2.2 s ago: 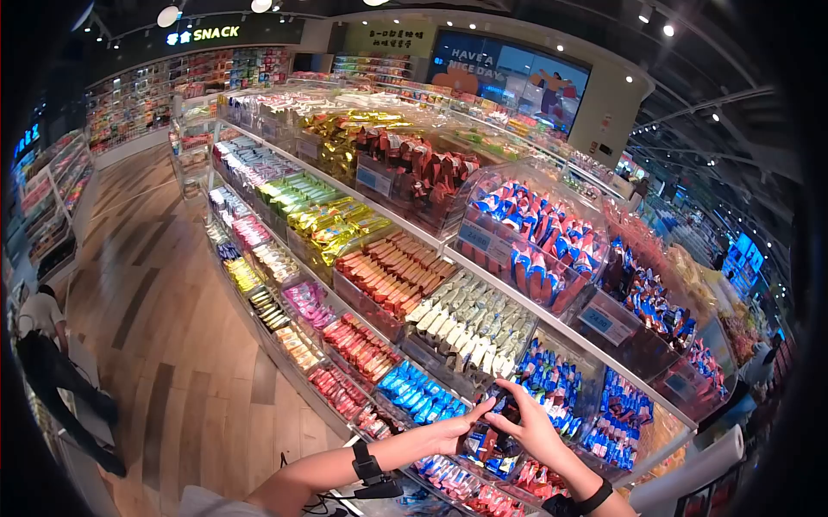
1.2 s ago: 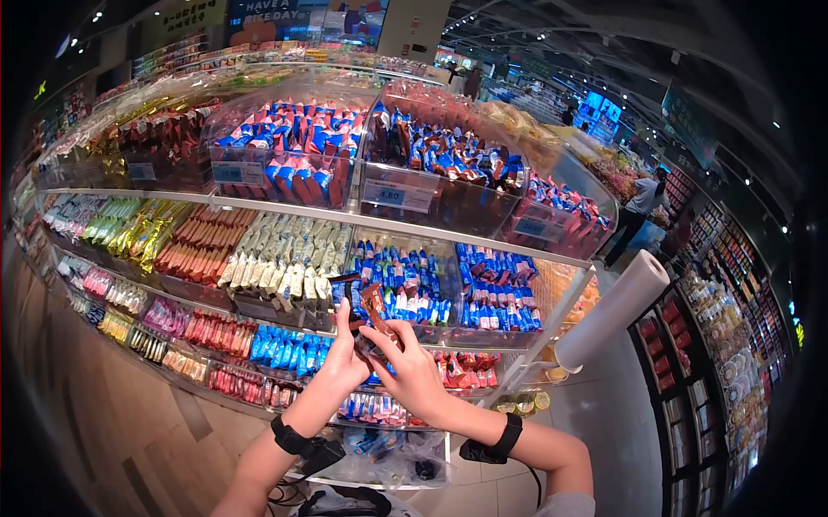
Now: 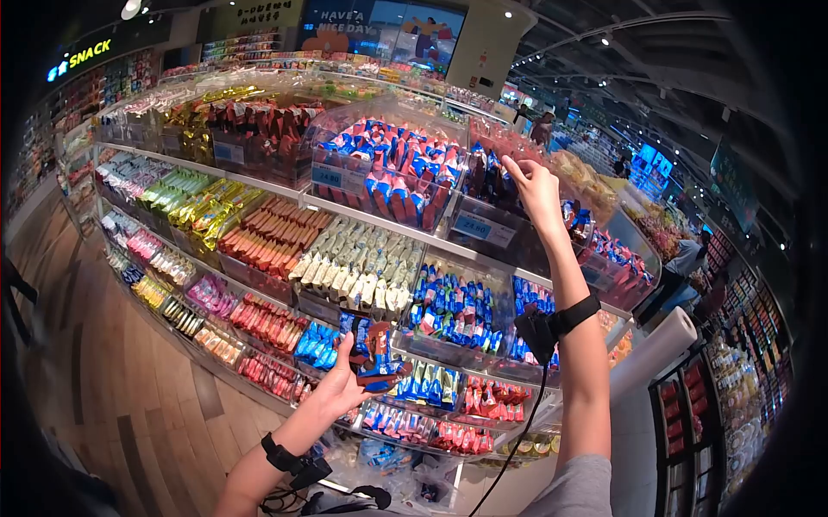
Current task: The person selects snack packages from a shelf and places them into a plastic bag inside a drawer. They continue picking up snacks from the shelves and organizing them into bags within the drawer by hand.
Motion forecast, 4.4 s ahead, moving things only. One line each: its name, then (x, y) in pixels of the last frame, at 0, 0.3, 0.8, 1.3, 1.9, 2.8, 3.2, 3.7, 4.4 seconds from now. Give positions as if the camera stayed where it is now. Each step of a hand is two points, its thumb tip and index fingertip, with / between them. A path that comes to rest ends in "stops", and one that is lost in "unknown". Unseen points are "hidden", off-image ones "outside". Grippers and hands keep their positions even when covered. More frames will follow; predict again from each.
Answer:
bunch of blue and brown snack packets: (374, 354) (398, 358) (440, 373) (466, 367) (450, 360) (419, 356) (460, 344) (434, 353) (441, 347)
black and blue snack packet: (353, 331) (379, 331) (434, 333) (471, 323) (566, 250) hidden hidden hidden hidden
brown and blue snack packet: hidden hidden hidden (469, 370) (459, 347) (425, 344) (481, 318) (573, 189) hidden
blue snack packet with brown ends: hidden hidden hidden hidden (431, 336) (396, 334) (439, 323) (420, 327) (424, 317)
left hand: (347, 332)/(385, 342) (372, 331)/(410, 337) (416, 333)/(450, 347) (467, 349)/(472, 346) (452, 345)/(459, 340) (416, 341)/(424, 335) (453, 323)/(467, 327) (428, 339)/(435, 332) (431, 326)/(449, 326)
right hand: (503, 161)/(520, 167) (506, 187)/(519, 168) (447, 340)/(453, 314) (471, 333)/(479, 331) (574, 257)/(575, 249) (530, 211)/(538, 217) (475, 330)/(491, 313) (575, 194)/(588, 179) (547, 225)/(550, 238)

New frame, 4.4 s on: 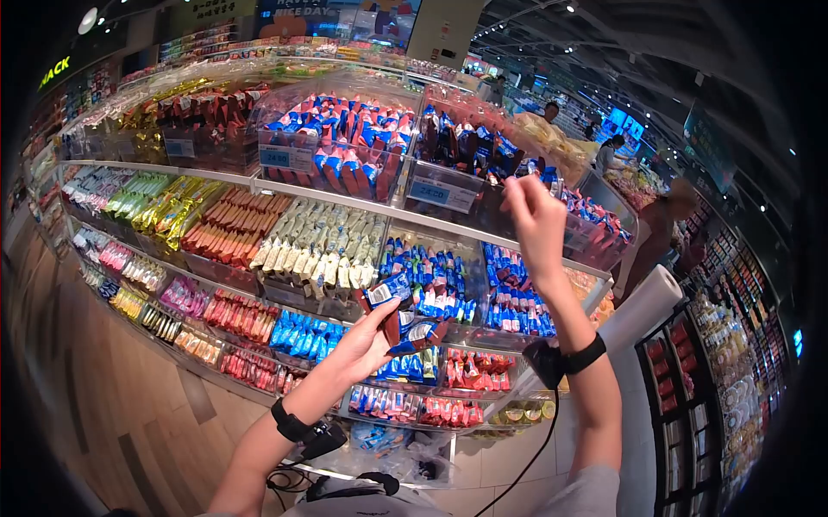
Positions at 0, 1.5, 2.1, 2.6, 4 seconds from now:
bunch of blue and brown snack packets: (406, 323) (388, 352) (413, 352) (410, 353) (441, 369)
blue snack packet with brown ends: (386, 292) (527, 168) (544, 179) hidden hidden
blue snack packet with brown ends: (417, 331) (386, 335) (412, 336) (409, 336) (475, 333)
left hand: (393, 302)/(413, 300) (386, 332)/(395, 316) (412, 333)/(420, 320) (410, 335)/(418, 319) (458, 338)/(455, 333)
right hand: (507, 183)/(513, 197) (527, 155)/(536, 156) (540, 174)/(546, 167) (548, 182)/(558, 177) (464, 345)/(472, 328)

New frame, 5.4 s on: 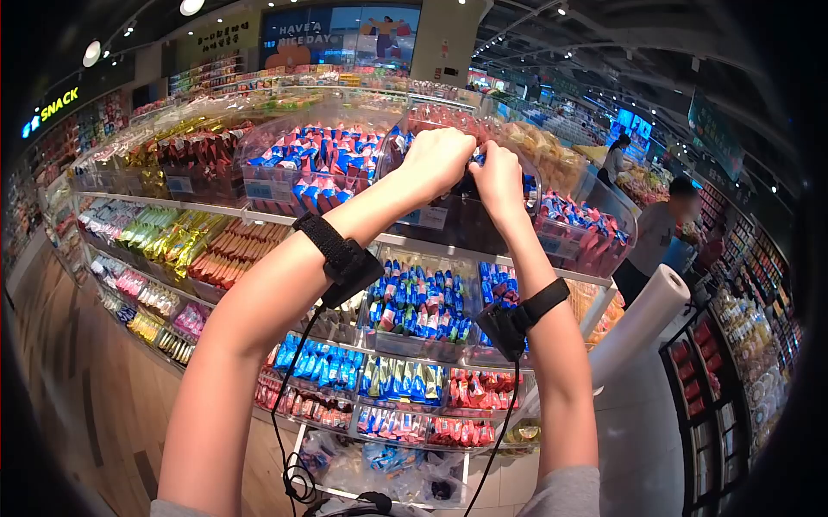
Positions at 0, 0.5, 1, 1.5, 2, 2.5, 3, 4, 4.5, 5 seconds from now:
bunch of blue and brown snack packets: hidden hidden hidden (338, 320) (306, 334) (323, 287) (356, 281) (354, 375) (430, 396) (493, 421)
left hand: (456, 159)/(456, 157) (457, 182)/(468, 142) (454, 180)/(455, 139) (359, 290)/(357, 269) (324, 298)/(324, 284) (339, 250)/(341, 233) (373, 244)/(374, 237) (365, 347)/(368, 347) (433, 384)/(437, 383) (491, 413)/(486, 415)
right hand: (474, 165)/(486, 153) (500, 169)/(499, 169) (505, 165)/(507, 159) (476, 173)/(476, 152) (432, 177)/(440, 145) (493, 166)/(509, 149) (518, 200)/(526, 170) (569, 485)/(555, 512) (578, 415)/(583, 410) (488, 431)/(493, 411)

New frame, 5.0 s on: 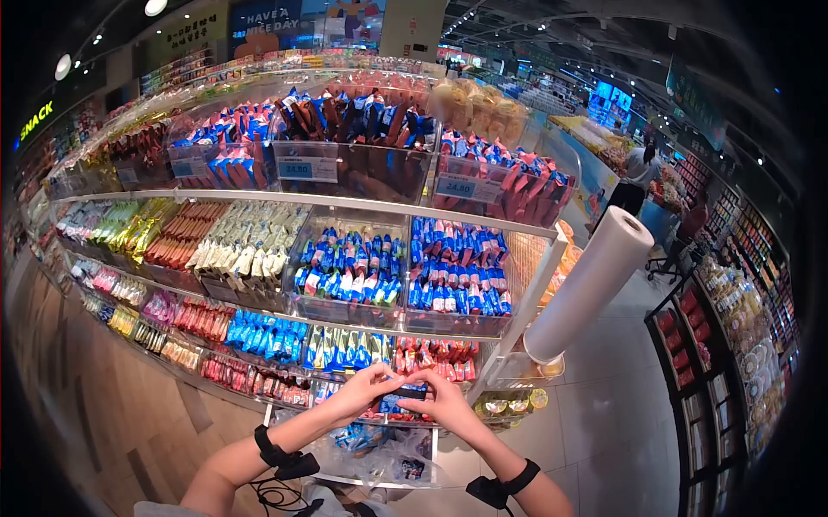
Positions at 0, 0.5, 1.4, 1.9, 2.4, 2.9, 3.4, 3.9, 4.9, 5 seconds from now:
bunch of blue and brown snack packets: (406, 390) (410, 409) (429, 466) (412, 471) hidden hidden hidden hidden hidden hidden
left hand: (401, 381)/(399, 384) (397, 401)/(395, 405) (350, 457)/(349, 459) (396, 453)/(397, 449) (389, 480)/(397, 478) (404, 455)/(409, 445) (396, 463)/(396, 452) (342, 456)/(342, 447) (371, 455)/(371, 454) (368, 456)/(367, 456)
right hand: (399, 402)/(409, 380) (411, 421)/(419, 405) (428, 469)/(437, 471) (414, 468)/(419, 467) (408, 470)/(408, 469) (437, 471)/(446, 467) (401, 480)/(401, 480) (416, 475)/(414, 468) (403, 478)/(412, 477) (400, 480)/(410, 479)

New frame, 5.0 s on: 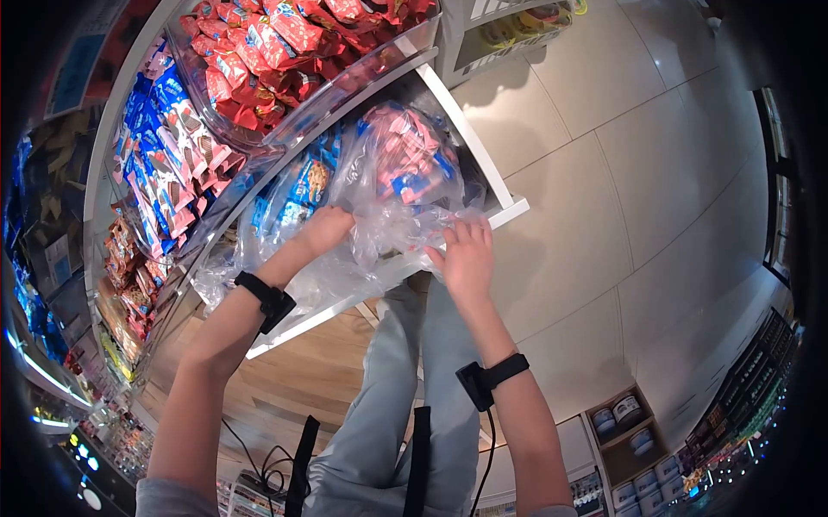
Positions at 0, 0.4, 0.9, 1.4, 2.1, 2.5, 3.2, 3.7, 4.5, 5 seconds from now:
clear bag of pink snack packets: (404, 165) (371, 202) (366, 193) (387, 185) (411, 168) (423, 155) (446, 137) (421, 145) (429, 136) (429, 136)
left hand: (342, 229)/(342, 228) (301, 304)/(305, 303) (317, 314)/(332, 306) (357, 302)/(367, 297) (336, 312)/(323, 273) (331, 302)/(325, 274) (444, 296)/(446, 269) (307, 283)/(284, 251) (318, 308)/(314, 300) (282, 357)/(274, 345)
right hand: (430, 247)/(449, 229) (425, 236)/(436, 231) (410, 237)/(422, 212) (362, 270)/(397, 270) (398, 225)/(405, 206) (408, 148)/(430, 148) (464, 208)/(466, 205) (408, 227)/(411, 224) (286, 306)/(291, 300) (377, 267)/(375, 260)

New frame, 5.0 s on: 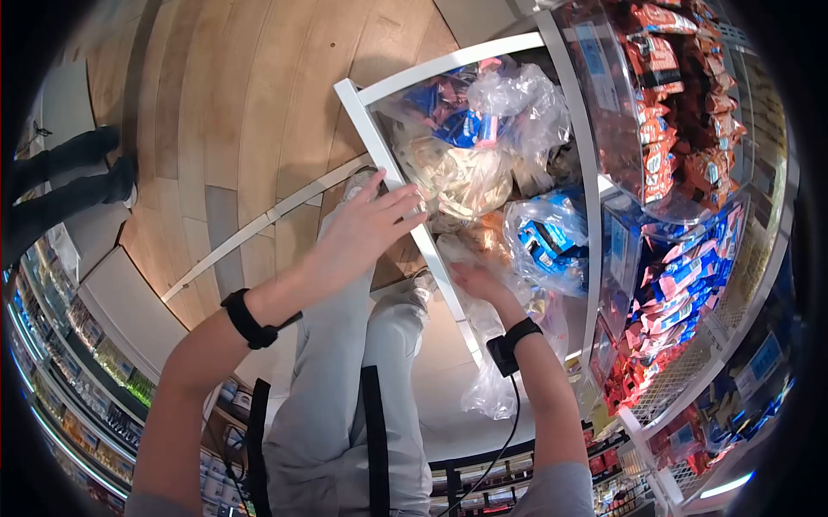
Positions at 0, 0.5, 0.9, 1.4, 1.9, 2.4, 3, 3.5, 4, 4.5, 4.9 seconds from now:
clear bag of pink snack packets: (533, 330) (533, 330) (533, 330) (533, 330) (562, 366) (566, 372) (557, 357) (546, 339) hidden hidden hidden
clear bag of blue and pink snack packets: (468, 114) (468, 114) (468, 114) (468, 114) (468, 114) (468, 114) (460, 115) (433, 145) (475, 237) (515, 318) (559, 322)
clear bag of cream snack packets: (463, 177) (463, 177) (463, 177) (463, 177) (463, 177) (463, 177) (463, 177) (463, 177) (463, 177) (440, 152) (442, 152)
left hand: (396, 235)/(414, 215) (415, 255)/(432, 247) (409, 270)/(428, 258) (397, 266)/(403, 250) (343, 359)/(362, 298) (381, 302)/(394, 265) (397, 233)/(403, 217) (382, 235)/(396, 218) (387, 221)/(393, 217) (467, 181)/(464, 154) (476, 154)/(474, 148)
right hand: (452, 280)/(450, 264) (458, 284)/(463, 277) (460, 290)/(467, 267) (506, 387)/(512, 372) (556, 459)/(560, 441) (564, 451)/(563, 436) (497, 109)/(523, 70) (462, 203)/(492, 172) (564, 366)/(573, 359) (584, 436)/(613, 423) (601, 433)/(619, 426)

